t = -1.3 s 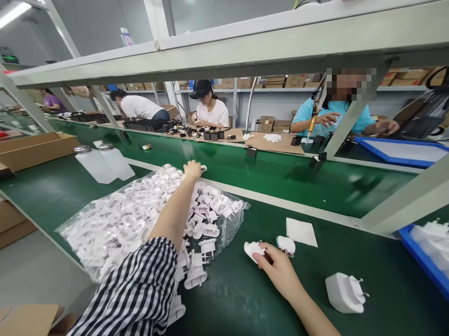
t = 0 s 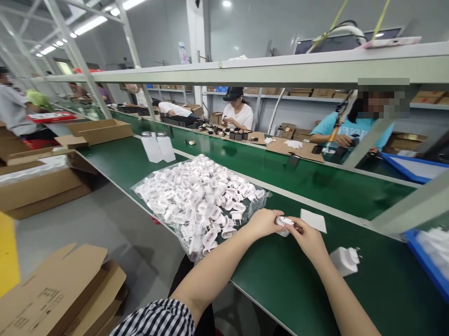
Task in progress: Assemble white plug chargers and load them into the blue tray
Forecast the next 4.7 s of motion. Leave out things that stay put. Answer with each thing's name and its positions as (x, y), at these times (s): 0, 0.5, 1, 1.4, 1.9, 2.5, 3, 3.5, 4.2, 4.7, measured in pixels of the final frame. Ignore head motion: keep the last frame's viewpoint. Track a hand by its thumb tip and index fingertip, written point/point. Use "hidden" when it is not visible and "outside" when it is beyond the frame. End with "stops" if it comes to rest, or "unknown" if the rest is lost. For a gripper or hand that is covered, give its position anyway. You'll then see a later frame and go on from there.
white plug cap with prongs: (286, 221) (285, 221) (286, 224) (286, 231) (349, 284) (372, 286) (347, 255) (356, 253) (421, 270) (401, 266)
white charger body: (283, 230) (279, 230) (282, 226) (283, 243) (355, 292) (379, 294) (345, 265) (351, 254) (417, 280) (410, 279)
white plug charger: (344, 260) (344, 260) (344, 260) (344, 260) (344, 260) (344, 260) (344, 260) (344, 260) (364, 246) (359, 246)
right hand: (286, 223)/(283, 218) (284, 224)/(283, 223) (287, 227)/(287, 227) (284, 237)/(285, 237) (345, 287)/(338, 276) (366, 286)/(369, 289) (340, 250)/(351, 251) (342, 250)/(352, 239) (410, 262)/(412, 264) (399, 260)/(394, 257)

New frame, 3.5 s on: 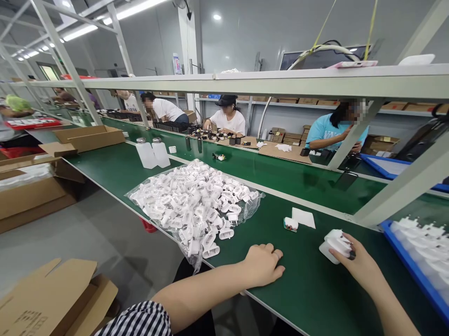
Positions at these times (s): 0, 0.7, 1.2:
white plug cap with prongs: (344, 245) (395, 254) (380, 254)
white charger body: (337, 244) (380, 259) (368, 256)
white plug charger: (328, 251) (351, 238) (349, 239)
left hand: (285, 268)/(279, 255) (358, 249)/(341, 228) (349, 260)/(338, 232)
right hand: (331, 243)/(340, 233) (386, 248)/(389, 250) (378, 248)/(375, 246)

